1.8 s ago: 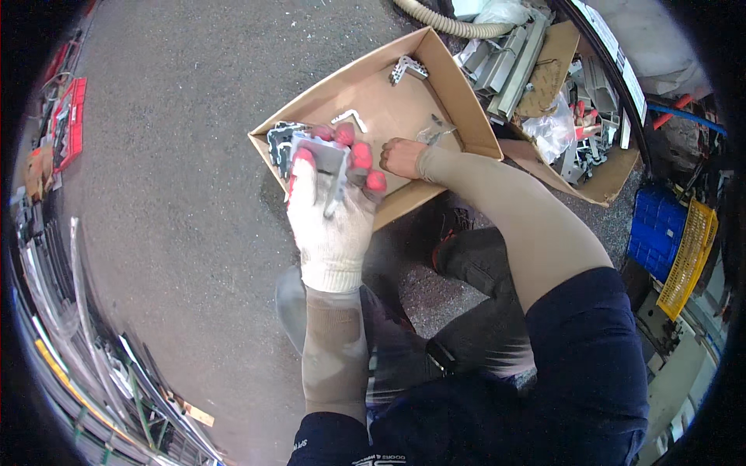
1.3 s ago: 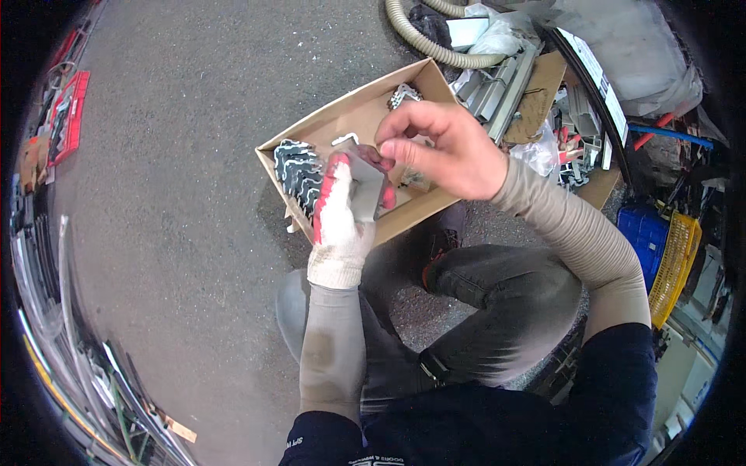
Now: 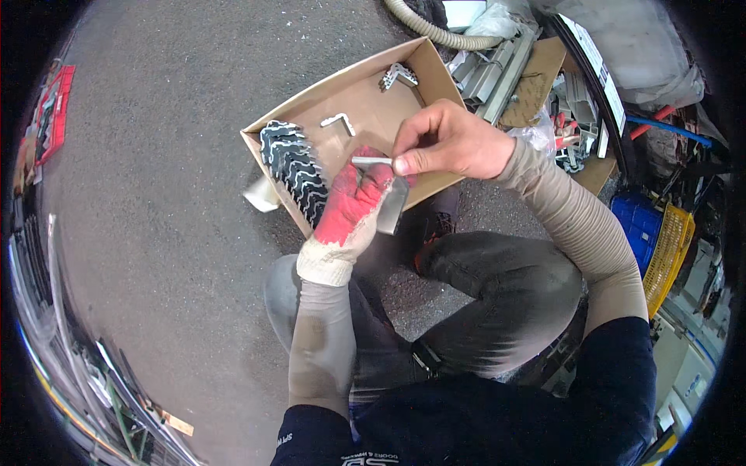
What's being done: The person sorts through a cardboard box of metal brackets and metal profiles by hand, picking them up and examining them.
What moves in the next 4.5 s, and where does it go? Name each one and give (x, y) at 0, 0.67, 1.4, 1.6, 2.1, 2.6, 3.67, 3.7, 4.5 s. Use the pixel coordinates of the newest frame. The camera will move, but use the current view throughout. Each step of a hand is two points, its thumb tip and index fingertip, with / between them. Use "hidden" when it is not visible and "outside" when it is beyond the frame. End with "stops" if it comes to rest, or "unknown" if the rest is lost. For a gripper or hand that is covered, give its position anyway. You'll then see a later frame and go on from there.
L-shaped aluminum corner bracket: (388, 190) (331, 181) (329, 159) (342, 162) (356, 166) (361, 156) (367, 163) (368, 160) (331, 166)
left hand: (381, 160)/(388, 160) (296, 153)/(310, 140) (285, 141)/(326, 134) (300, 140)/(337, 138) (328, 145)/(337, 140) (350, 149)/(343, 142) (355, 155)/(351, 150) (356, 154)/(352, 149) (291, 144)/(338, 125)
right hand: (397, 171)/(398, 168) (386, 171)/(385, 168) (378, 114)/(371, 112) (383, 140)/(370, 133) (382, 164)/(377, 156) (393, 167)/(393, 156) (384, 177)/(391, 165) (383, 176)/(390, 163) (389, 166)/(392, 164)

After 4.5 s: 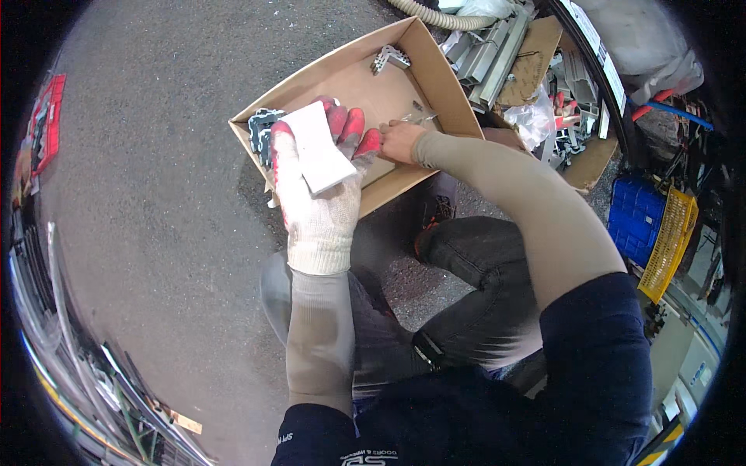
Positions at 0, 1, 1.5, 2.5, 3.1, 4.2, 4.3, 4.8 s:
L-shaped aluminum corner bracket: (317, 149) (318, 142) (310, 146) (303, 139) (352, 136) (355, 139) (362, 141) (365, 142)
left hand: (274, 129)/(323, 107) (287, 133)/(304, 116) (285, 135)/(301, 118) (269, 137)/(282, 102) (333, 120)/(342, 90) (349, 123)/(358, 97) (354, 125)/(365, 100) (359, 128)/(372, 103)
right hand: (383, 151)/(385, 148) (383, 152)/(384, 151) (385, 148)/(382, 145) (375, 107)/(372, 103) (383, 192)/(383, 170) (394, 182)/(384, 164) (397, 182)/(388, 164) (398, 189)/(389, 171)

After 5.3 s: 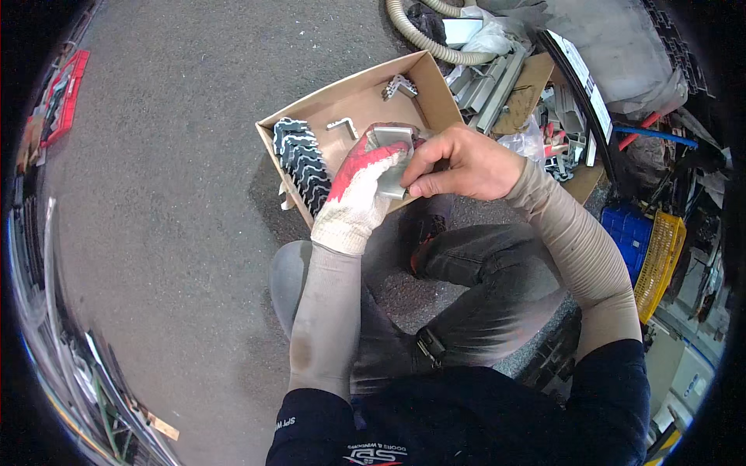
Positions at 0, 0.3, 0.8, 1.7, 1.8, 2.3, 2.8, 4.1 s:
L-shaped aluminum corner bracket: (393, 160) (398, 160) (396, 165) (341, 148) (327, 151) (332, 149) (326, 151) (353, 147)
left hand: (398, 154)/(407, 137) (401, 157)/(410, 139) (409, 186)/(404, 156) (307, 140)/(322, 124) (307, 143)/(321, 131) (301, 138)/(321, 132) (300, 139)/(319, 134) (319, 115)/(349, 109)
right hand: (417, 194)/(410, 183) (421, 197)/(414, 188) (416, 199)/(415, 191) (389, 170)/(387, 169) (384, 168)/(384, 168) (393, 156)/(392, 153) (383, 171)/(384, 170) (391, 173)/(388, 161)

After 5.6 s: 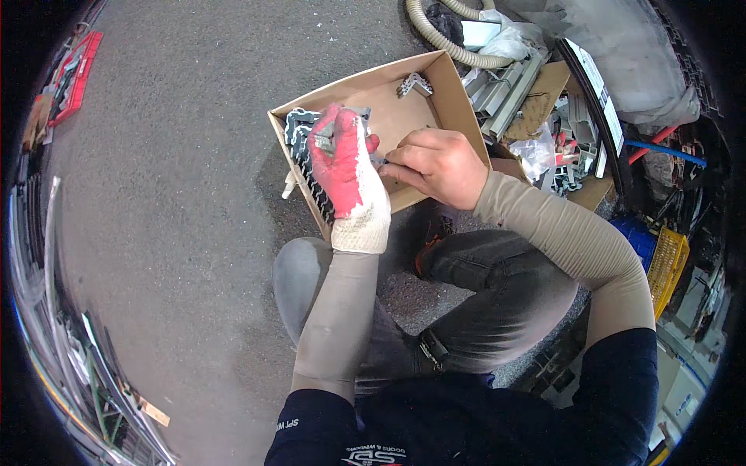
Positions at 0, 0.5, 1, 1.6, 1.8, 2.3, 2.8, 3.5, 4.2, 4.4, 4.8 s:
L-shaped aluminum corner bracket: (367, 146) (367, 150) (361, 157) (363, 156) (367, 156) (390, 144) (393, 143) (415, 123) (425, 86) (434, 84) (428, 83)
left hand: (338, 117)/(335, 111) (341, 118)/(342, 117) (340, 118)/(338, 121) (336, 119)/(336, 122) (340, 118)/(335, 120) (361, 117)/(350, 115) (355, 125)/(358, 126) (337, 124)/(351, 129) (334, 136)/(339, 140) (347, 133)/(351, 136) (344, 131)/(345, 132)
right hand: (392, 176)/(395, 160) (391, 178)/(392, 162) (393, 174)/(386, 161) (393, 172)/(390, 161) (393, 171)/(392, 162) (395, 173)/(398, 168) (391, 181)/(391, 179) (396, 153)/(399, 149) (396, 100)/(408, 95) (402, 98)/(412, 92) (400, 151)/(397, 145)

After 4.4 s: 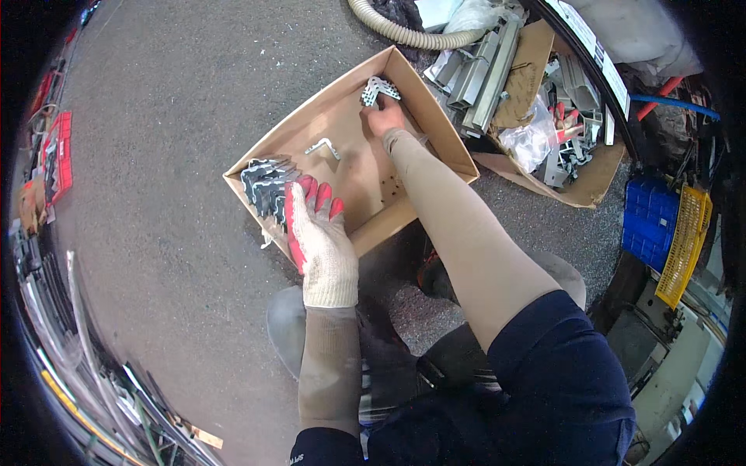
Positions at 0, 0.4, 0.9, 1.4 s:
L-shaped aluminum corner bracket: (377, 96) (363, 103) stops
L-shaped aluminum corner bracket: (324, 146) (324, 146) (344, 147) (338, 138)
left hand: (288, 192)/(301, 184) (282, 193)/(292, 183) (352, 154)/(318, 149) (330, 145)/(330, 136)
right hand: (360, 110)/(372, 97) (372, 169)/(368, 161) (386, 186)/(385, 184) (376, 176)/(375, 175)

